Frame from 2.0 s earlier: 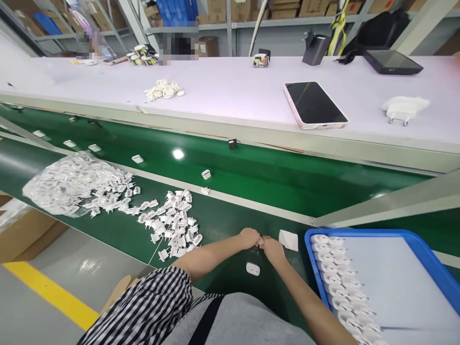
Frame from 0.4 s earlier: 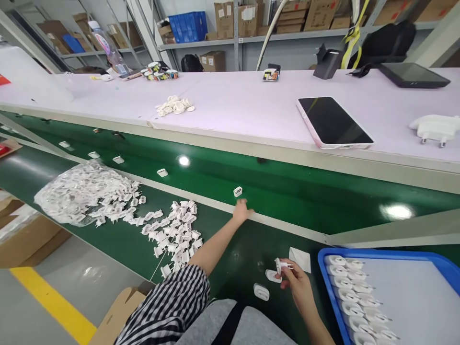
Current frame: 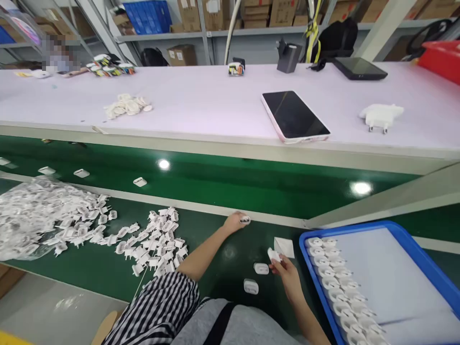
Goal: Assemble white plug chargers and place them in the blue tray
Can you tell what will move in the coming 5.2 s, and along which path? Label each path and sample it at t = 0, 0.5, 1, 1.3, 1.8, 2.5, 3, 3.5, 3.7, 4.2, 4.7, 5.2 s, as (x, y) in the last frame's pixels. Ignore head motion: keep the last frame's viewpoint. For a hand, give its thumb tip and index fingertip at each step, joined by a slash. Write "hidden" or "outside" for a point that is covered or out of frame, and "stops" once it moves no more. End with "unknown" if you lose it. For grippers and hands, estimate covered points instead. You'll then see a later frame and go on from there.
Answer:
white plug charger: (251, 287) (251, 287) (251, 287) (251, 287) (251, 287) (251, 287) (259, 274) (287, 289) stops
white plug charger: (262, 269) (262, 269) (262, 269) (262, 269) (262, 269) (263, 271) (260, 265) (288, 278) stops
white charger body: (245, 219) (259, 258) (259, 257) (259, 257) (260, 256) (259, 256) (261, 257) (289, 267) stops
white charger body: (140, 181) (140, 181) (140, 181) (140, 181) (140, 181) (140, 181) (140, 181) (140, 181) (140, 181) (140, 181) (140, 181) (209, 216)
white pronged plug cap: (274, 255) (260, 256) (259, 254) (260, 255) (259, 255) hidden hidden hidden hidden hidden hidden hidden
white pronged plug cap: hidden hidden hidden hidden hidden hidden hidden hidden hidden (197, 220) (232, 254) (247, 258)
left hand: (243, 224)/(246, 217) (257, 260)/(260, 251) (256, 259)/(258, 252) (255, 258)/(258, 250) (254, 258)/(255, 258) (242, 305)/(240, 260) (259, 287)/(258, 249) (283, 297)/(280, 257) (231, 249)/(228, 227) (196, 225)/(197, 219) (225, 237)/(226, 230) (231, 226)/(236, 221)
right hand: (272, 257)/(270, 253) (263, 258)/(258, 253) (261, 258)/(258, 250) (260, 259)/(259, 253) (261, 259)/(260, 256) (269, 281)/(264, 260) (266, 279)/(266, 253) (296, 283)/(290, 262) (301, 272)/(297, 254) (238, 251)/(237, 234) (232, 255)/(230, 247) (248, 255)/(248, 255)

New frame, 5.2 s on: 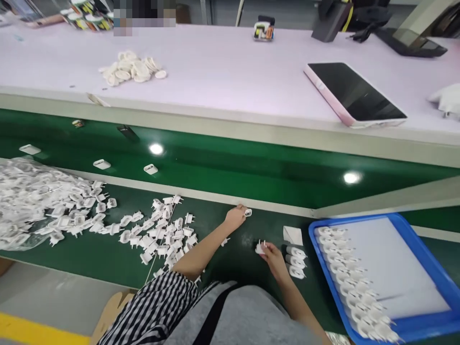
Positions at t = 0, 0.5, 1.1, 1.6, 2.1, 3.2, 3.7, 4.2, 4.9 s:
white charger body: (247, 213) (265, 302) (267, 311) (260, 305) (258, 296) (293, 310) hidden hidden (297, 286)
white pronged plug cap: (261, 248) (268, 258) (258, 266) (257, 273) (259, 271) hidden hidden hidden hidden
white pronged plug cap: (225, 241) (225, 241) (225, 241) (225, 241) (225, 241) (225, 241) (227, 239) (234, 244) (244, 250)
left hand: (243, 216)/(247, 212) (254, 270)/(257, 253) (256, 271)/(259, 264) (254, 278)/(257, 268) (256, 273)/(255, 267) (241, 292)/(244, 280) (223, 250)/(222, 239) (236, 271)/(239, 263) (233, 194)/(228, 182)
right hand: (262, 245)/(261, 245) (268, 257)/(266, 254) (261, 270)/(258, 261) (258, 276)/(259, 271) (262, 274)/(260, 271) (295, 303)/(292, 289) unknown

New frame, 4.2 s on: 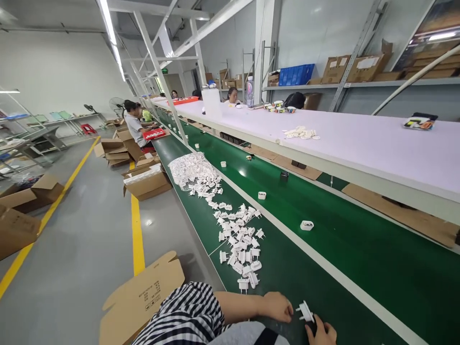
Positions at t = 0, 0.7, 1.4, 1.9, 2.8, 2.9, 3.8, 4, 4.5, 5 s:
white charger body: (307, 225) (307, 225) (339, 280) (320, 308) (313, 313) (312, 314) (310, 308) (312, 315) (315, 334) outside
white pronged plug cap: (295, 288) (303, 306) (326, 327) (313, 330) (302, 311) (303, 314) hidden hidden hidden hidden
left hand: (288, 316)/(293, 313) (316, 239)/(314, 225) (314, 291)/(314, 284) (298, 314)/(302, 297) (299, 315)/(304, 303) (299, 314)/(304, 306) unknown

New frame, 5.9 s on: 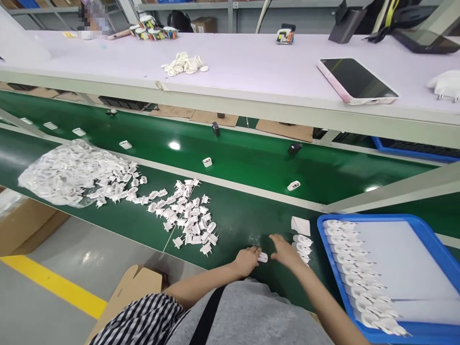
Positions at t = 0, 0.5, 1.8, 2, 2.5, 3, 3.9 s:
white charger body: (262, 257) (264, 258) (269, 246) stops
white charger body: (293, 185) (302, 189) (270, 220) (268, 221) (268, 223) (267, 221) (263, 229)
white charger body: (208, 162) (208, 162) (208, 162) (208, 162) (208, 162) (208, 162) (261, 187)
left hand: (257, 262)/(260, 252) (259, 256)/(261, 256) (265, 220)/(265, 211) (264, 225)/(265, 213) (266, 226)/(265, 219) (263, 228)/(264, 227) (262, 204)/(265, 198)
right hand: (275, 254)/(269, 236) (308, 190)/(300, 184) (267, 220)/(265, 212) (270, 221)/(267, 215) (271, 225)/(268, 219) unknown

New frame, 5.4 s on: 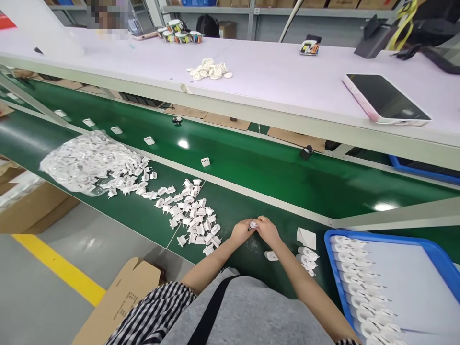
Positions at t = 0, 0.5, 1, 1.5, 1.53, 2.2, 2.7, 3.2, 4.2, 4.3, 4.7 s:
white charger body: (253, 225) (254, 226) (259, 225) (256, 227) (256, 227) (258, 227) (261, 221) (264, 217) (267, 222) (268, 224) (275, 225)
white pronged plug cap: (254, 224) (255, 224) (262, 219) (256, 224) (256, 224) (259, 221) (261, 219) (264, 215) hidden hidden hidden
left hand: (253, 229)/(254, 221) (255, 228)/(254, 220) (262, 228)/(262, 216) (254, 231)/(254, 221) (254, 230)/(254, 222) (256, 230)/(254, 228) (260, 224)/(257, 220) (264, 218)/(263, 212) (263, 223)/(262, 223) (264, 223)/(262, 224) (218, 190)/(219, 186)
right hand: (257, 226)/(253, 223) (258, 226)/(253, 222) (262, 215)/(260, 212) (259, 225)/(257, 225) (259, 225)/(257, 224) (263, 227)/(261, 228) (262, 223)/(260, 219) (267, 216)/(263, 213) (267, 222)/(264, 220) (267, 222)/(264, 220) (278, 227)/(278, 225)

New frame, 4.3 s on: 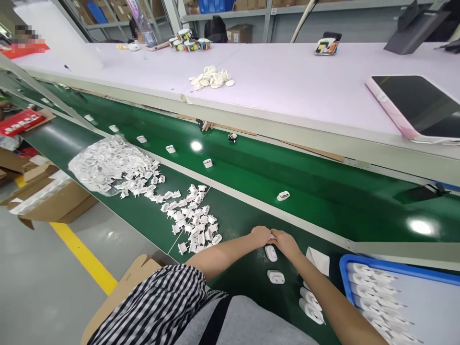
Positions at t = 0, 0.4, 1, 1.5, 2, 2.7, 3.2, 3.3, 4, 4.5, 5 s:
white charger body: (272, 238) (280, 240) (289, 250) stops
white charger body: (283, 196) (283, 196) (283, 196) (328, 201) (280, 229) (279, 230) (279, 229) (280, 229) (279, 228) (295, 243) (295, 243)
white charger body: (208, 163) (208, 163) (208, 163) (208, 163) (208, 163) (208, 163) (208, 163) (208, 163) (208, 163) (280, 196) (252, 232)
white pronged plug cap: hidden hidden (294, 235) (327, 246) (278, 229) (277, 228) (277, 228) (278, 227) hidden hidden hidden
left hand: (267, 237)/(266, 238) (220, 198)/(222, 193) (296, 228)/(295, 230) (316, 212)/(314, 208) (273, 234)/(274, 225) (273, 231)/(275, 225) (275, 230)/(273, 227) (275, 231)/(274, 225) (273, 220)/(275, 217) (276, 204)/(279, 198) (214, 211)/(212, 202)
right hand: (271, 236)/(268, 233) (282, 243)/(283, 241) (292, 237)/(288, 225) (326, 248)/(329, 245) (281, 232)/(278, 227) (281, 231)/(277, 226) (280, 230)/(277, 226) (281, 230)/(277, 226) (284, 231)/(280, 229) (308, 244)/(305, 232) (282, 235)/(280, 224)

